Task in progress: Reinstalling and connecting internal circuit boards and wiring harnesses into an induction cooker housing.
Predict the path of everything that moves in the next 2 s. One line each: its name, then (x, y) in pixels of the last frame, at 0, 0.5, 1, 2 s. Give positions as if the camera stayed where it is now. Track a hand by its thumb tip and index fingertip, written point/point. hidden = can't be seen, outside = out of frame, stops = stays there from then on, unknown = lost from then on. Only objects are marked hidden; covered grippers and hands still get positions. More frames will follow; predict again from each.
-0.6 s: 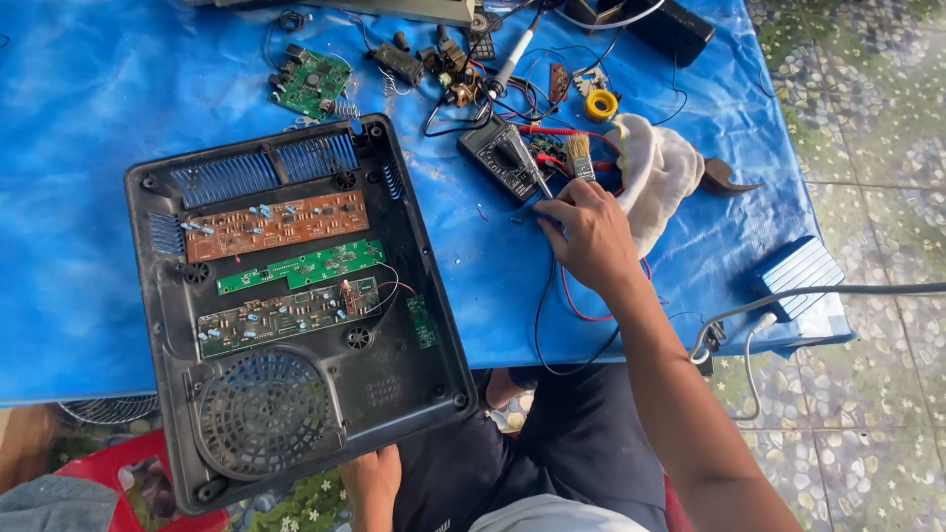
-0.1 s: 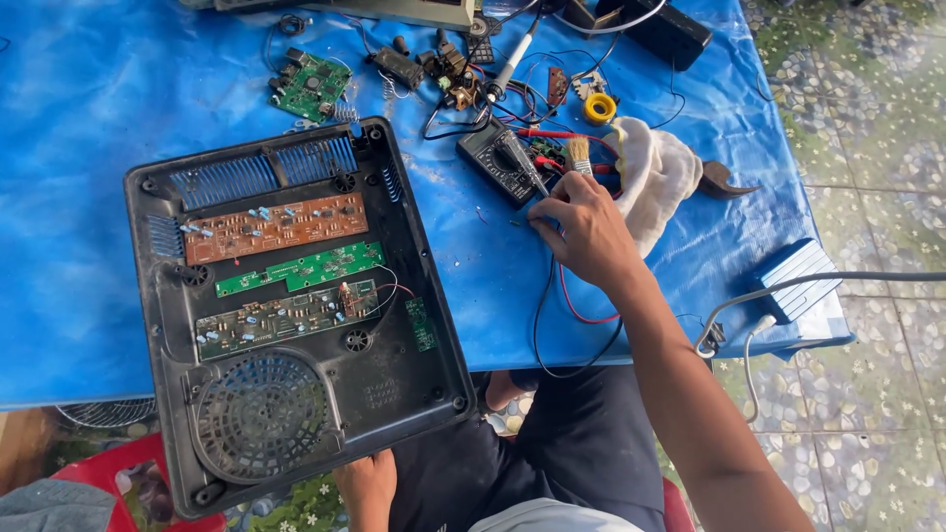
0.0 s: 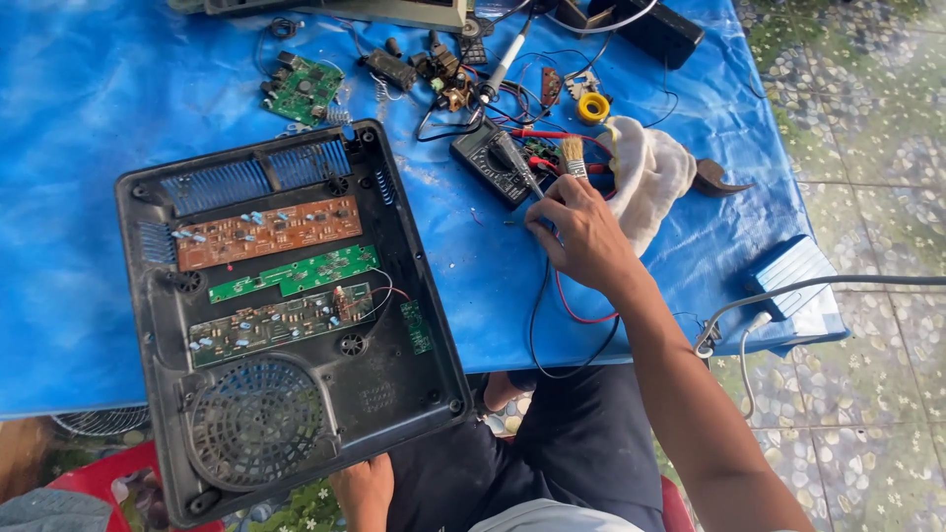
short thin wire piece: (523, 223) (604, 196) (594, 246) (570, 490)
left hand: (372, 438)/(365, 440) (371, 437)/(360, 438) (396, 448)/(388, 458) (543, 493)/(549, 481)
right hand: (532, 228)/(529, 218) (610, 197)/(608, 183) (604, 252)/(594, 228) (588, 490)/(587, 493)

